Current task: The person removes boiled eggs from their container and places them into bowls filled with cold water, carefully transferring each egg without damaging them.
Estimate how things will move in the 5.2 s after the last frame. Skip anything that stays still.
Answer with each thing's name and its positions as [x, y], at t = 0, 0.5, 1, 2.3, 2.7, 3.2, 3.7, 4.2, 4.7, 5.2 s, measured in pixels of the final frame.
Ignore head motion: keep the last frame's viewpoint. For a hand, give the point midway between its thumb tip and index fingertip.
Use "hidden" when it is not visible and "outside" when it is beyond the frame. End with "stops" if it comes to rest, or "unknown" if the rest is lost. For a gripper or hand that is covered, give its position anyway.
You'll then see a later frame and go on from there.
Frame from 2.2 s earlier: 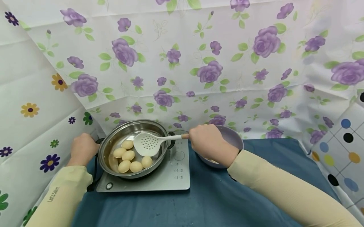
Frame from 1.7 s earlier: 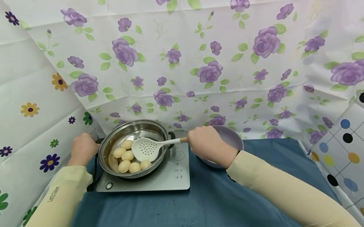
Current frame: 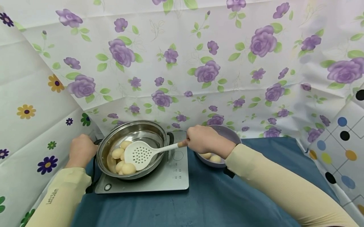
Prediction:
white slotted spoon with wooden handle: [155, 151] [153, 151] [155, 149] [169, 139] [185, 133] [207, 130] [230, 132] [236, 136] [236, 139] [234, 141]
beige boiled egg: [129, 169] [126, 169] [134, 166] [150, 144] [167, 134] [190, 128] [210, 129] [217, 133] [217, 137] [216, 141]
right hand: [184, 145] [183, 144] [185, 141] [198, 139] [215, 137] [239, 138] [257, 141] [264, 146] [261, 148] [261, 151]

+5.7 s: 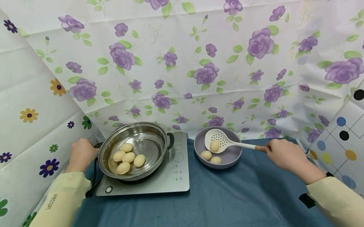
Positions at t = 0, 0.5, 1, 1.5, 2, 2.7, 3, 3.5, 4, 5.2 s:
white slotted spoon with wooden handle: [235, 144] [236, 142] [235, 138] [237, 136] [230, 131] [188, 129] [175, 132] [169, 136] [161, 141] [148, 158]
beige boiled egg: [214, 146] [209, 146] [203, 147] stops
beige boiled egg: [139, 160] [139, 160] [139, 160] [139, 160] [139, 160] [139, 160] [139, 160] [139, 160] [139, 160] [128, 172]
right hand: [259, 151] [261, 151] [263, 148] [264, 147] [260, 145] [216, 139] [202, 141] [194, 143] [185, 145] [179, 151]

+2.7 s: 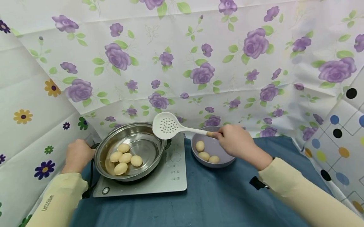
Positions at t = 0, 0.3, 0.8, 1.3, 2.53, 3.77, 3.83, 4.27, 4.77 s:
white slotted spoon with wooden handle: [184, 129] [172, 132] [165, 136] [158, 142] [145, 158] [148, 151] [149, 151] [153, 148] [157, 146]
beige boiled egg: [136, 161] [136, 161] [136, 161] [136, 161] [125, 173] [130, 156] [132, 155] [138, 151] [142, 148]
right hand: [212, 138] [199, 140] [191, 142] [182, 145] [176, 151] [180, 151] [181, 150] [185, 149] [188, 148]

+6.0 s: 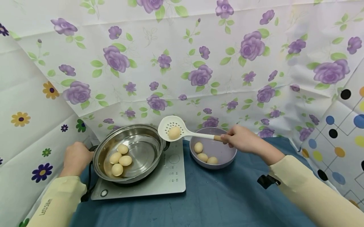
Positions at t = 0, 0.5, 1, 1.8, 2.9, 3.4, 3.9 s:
white slotted spoon with wooden handle: [191, 134] [208, 133] [223, 138] [229, 144] [232, 141] [233, 138] [232, 138]
beige boiled egg: [174, 132] [192, 132] [207, 135] [212, 144] [206, 149] stops
right hand: [219, 140] [236, 142] [250, 147] [254, 153] [257, 150] stops

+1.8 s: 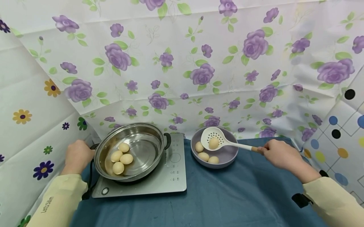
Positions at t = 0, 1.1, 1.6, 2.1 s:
beige boiled egg: [214, 143] [207, 149] stops

